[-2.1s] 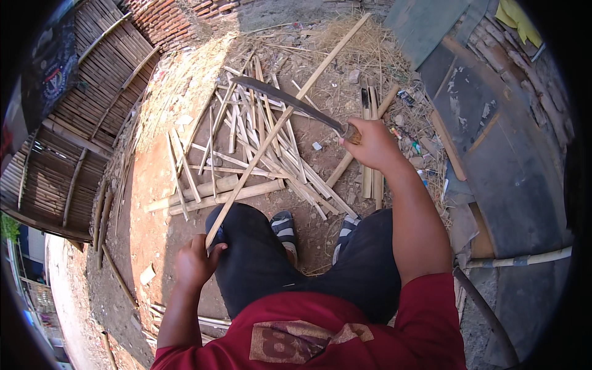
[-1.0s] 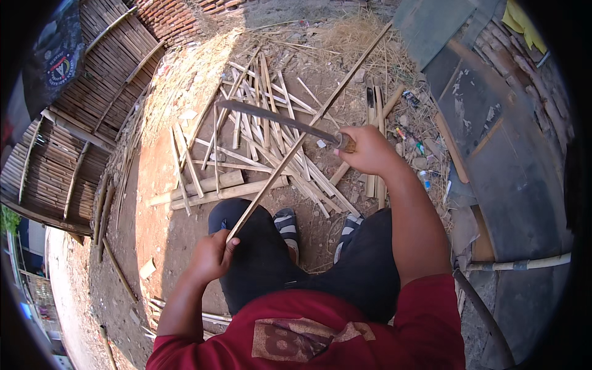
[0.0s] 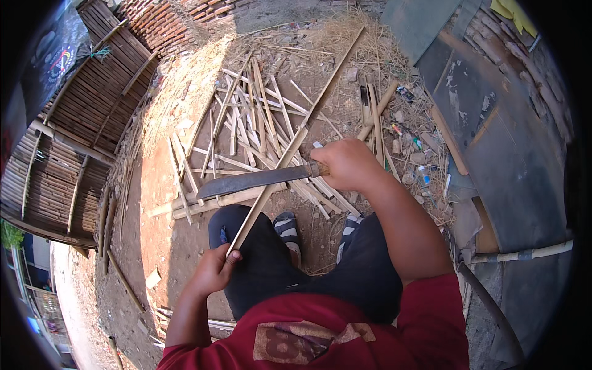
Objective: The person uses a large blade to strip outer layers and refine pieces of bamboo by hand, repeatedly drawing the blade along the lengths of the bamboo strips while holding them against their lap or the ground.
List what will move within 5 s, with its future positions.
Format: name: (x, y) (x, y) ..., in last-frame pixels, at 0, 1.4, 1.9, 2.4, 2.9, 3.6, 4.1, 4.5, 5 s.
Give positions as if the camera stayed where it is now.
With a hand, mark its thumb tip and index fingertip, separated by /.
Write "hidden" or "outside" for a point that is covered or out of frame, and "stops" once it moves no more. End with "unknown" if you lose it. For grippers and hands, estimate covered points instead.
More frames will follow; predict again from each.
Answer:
machete with wooden handle: (264, 178) (284, 126) (380, 61) (423, 7) (414, 28) (282, 116) (318, 80) (301, 88) (278, 120)
long split bamboo strip: (300, 136) (298, 135) (315, 136) (349, 92) (342, 87) (310, 97) (299, 92) (289, 104) (282, 119)
left hand: (238, 253)/(234, 258) (230, 260)/(234, 267) (242, 281)/(242, 274) (251, 200)/(228, 172) (266, 147)/(253, 141) (248, 157)/(239, 163) (231, 167)/(222, 176) (226, 196)/(218, 205) (224, 196)/(218, 200)
right hand: (330, 173)/(315, 156) (344, 149)/(339, 131) (352, 118)/(351, 115) (376, 57)/(376, 56) (393, 88)/(401, 85) (331, 132)/(339, 112) (356, 123)/(359, 112) (347, 125)/(349, 114) (330, 146)/(324, 129)

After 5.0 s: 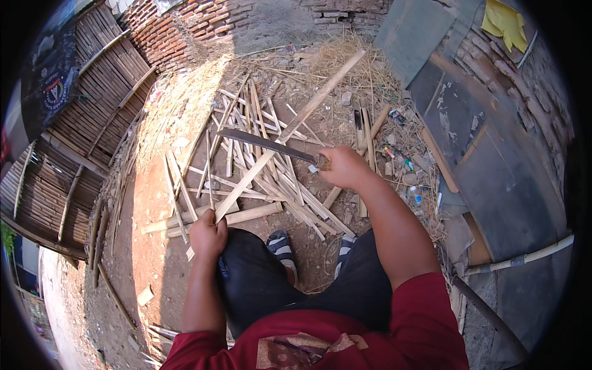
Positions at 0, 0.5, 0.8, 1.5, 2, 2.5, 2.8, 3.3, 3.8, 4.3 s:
machete with wooden handle: (274, 146) (262, 165) (287, 122) (273, 144) (241, 209) (297, 125) (276, 156) (319, 110) (339, 81) (266, 139)
long split bamboo strip: (277, 145) (278, 145) (273, 143) (263, 198) (259, 196) (263, 203) (261, 200) (257, 208) (246, 188) (253, 161)
left hand: (221, 219)/(215, 223) (220, 221)/(214, 226) (204, 254)/(199, 261) (208, 292)/(204, 298) (206, 295)/(202, 301) (205, 289)/(201, 295) (204, 293)/(199, 299) (198, 290)/(195, 296) (201, 289)/(197, 298) (230, 265)/(219, 273)
right hand: (323, 171)/(317, 155) (323, 175)/(319, 157) (331, 162)/(330, 149) (315, 176)/(313, 162) (301, 207)/(292, 191) (327, 167)/(326, 156) (326, 178)/(322, 163) (341, 154)/(341, 144) (347, 141)/(352, 132) (316, 174)/(315, 162)

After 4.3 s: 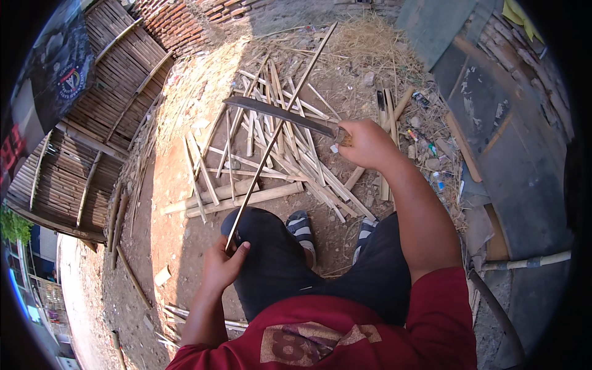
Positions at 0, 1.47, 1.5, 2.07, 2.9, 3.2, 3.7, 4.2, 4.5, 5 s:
machete with wooden handle: (287, 116) (376, 74) (378, 73) (390, 84) (434, 117) (410, 177) (381, 186) (381, 189) (381, 187) (407, 163)
long split bamboo strip: (274, 139) (169, 193) (170, 200) (194, 293) hidden hidden hidden hidden hidden hidden
left hand: (247, 245)/(235, 253) (188, 265)/(187, 276) (188, 270)/(188, 282) (216, 306)/(208, 317) (316, 164)/(308, 161) (305, 177)/(301, 173) (294, 182)/(290, 183) (292, 182)/(289, 186) (294, 182)/(291, 184) (307, 176)/(304, 175)
right hand: (338, 152)/(338, 141) (382, 124)/(387, 123) (381, 124)/(386, 125) (388, 128)/(393, 129) (421, 137)/(424, 142) (412, 197)/(416, 197) (386, 215)/(392, 212) (381, 216)/(386, 213) (381, 215)/(384, 213) (400, 198)/(403, 196)

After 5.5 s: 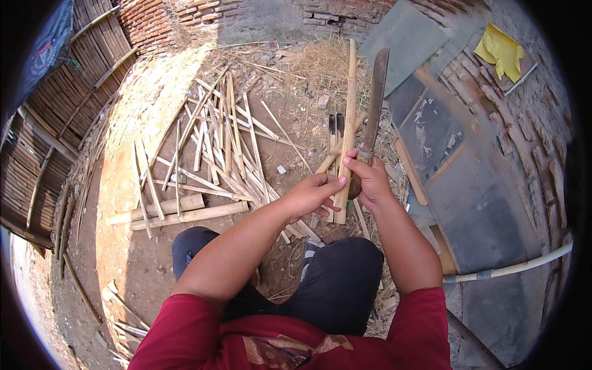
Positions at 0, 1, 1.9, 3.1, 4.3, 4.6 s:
machete with wooden handle: (375, 116) (290, 90) (235, 162) (229, 189) (215, 238) (250, 124)
wide split bamboo strip: (350, 125) (309, 91) (296, 115) (240, 202) (226, 197) (228, 193)
left hand: (342, 178)/(338, 189) (255, 193)/(243, 187) (227, 187)/(215, 189) (189, 309)/(183, 314) stops
right hand: (347, 157)/(350, 154) (280, 161)/(282, 153) (289, 169)/(293, 155) (283, 200)/(282, 185) (267, 223)/(262, 201) (289, 178)/(291, 166)

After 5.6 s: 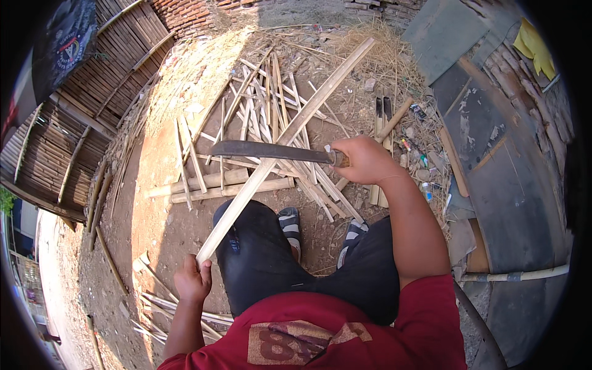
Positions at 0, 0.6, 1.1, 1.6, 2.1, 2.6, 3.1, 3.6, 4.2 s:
machete with wooden handle: (278, 152) (325, 93) (295, 114) (259, 172) (275, 139) (264, 153) (264, 152) (273, 139) (322, 89)
wide split bamboo strip: (280, 146) (294, 137) (288, 124) (286, 112) (300, 115) (317, 107) (324, 94) (329, 97) (324, 106)
left hand: (208, 261)/(197, 266) (205, 233)/(189, 238) (214, 233)/(203, 247) (220, 229)/(221, 246) (231, 222)/(225, 239) (253, 204)/(241, 221) (263, 190)/(251, 207) (288, 210)/(258, 215) (277, 213)/(251, 213)
right hand: (337, 169)/(338, 146) (350, 142)/(351, 128) (340, 153)/(342, 135) (323, 177)/(318, 157) (331, 168)/(327, 152) (318, 181)/(316, 163) (326, 171)/(323, 156) (332, 168)/(330, 148) (353, 144)/(354, 130)

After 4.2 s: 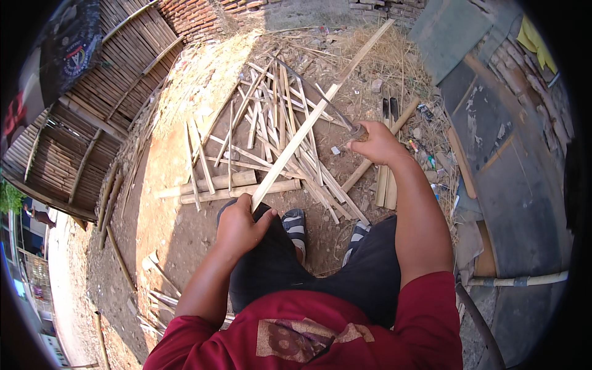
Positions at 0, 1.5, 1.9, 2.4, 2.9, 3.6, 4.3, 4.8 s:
machete with wooden handle: (317, 92) (380, 72) (352, 66) (303, 105) (261, 165) (338, 105) (279, 152) (279, 152)
wide split bamboo strip: (319, 109) (339, 128) (337, 128) (315, 104) (315, 104) (298, 124) (297, 157) (279, 172)
left hand: (275, 214)/(250, 214) (259, 234)/(248, 224) (263, 233)/(260, 232) (277, 218)/(260, 217) (285, 219)/(267, 217) (246, 238)/(239, 234) (245, 263)/(237, 270) (224, 277)/(227, 292)
right hand: (350, 145)/(351, 131) (354, 126)/(351, 119) (372, 118)/(383, 106) (343, 149)/(347, 137) (325, 175)/(323, 157) (369, 145)/(377, 125) (330, 167)/(331, 153) (329, 170)/(327, 159)

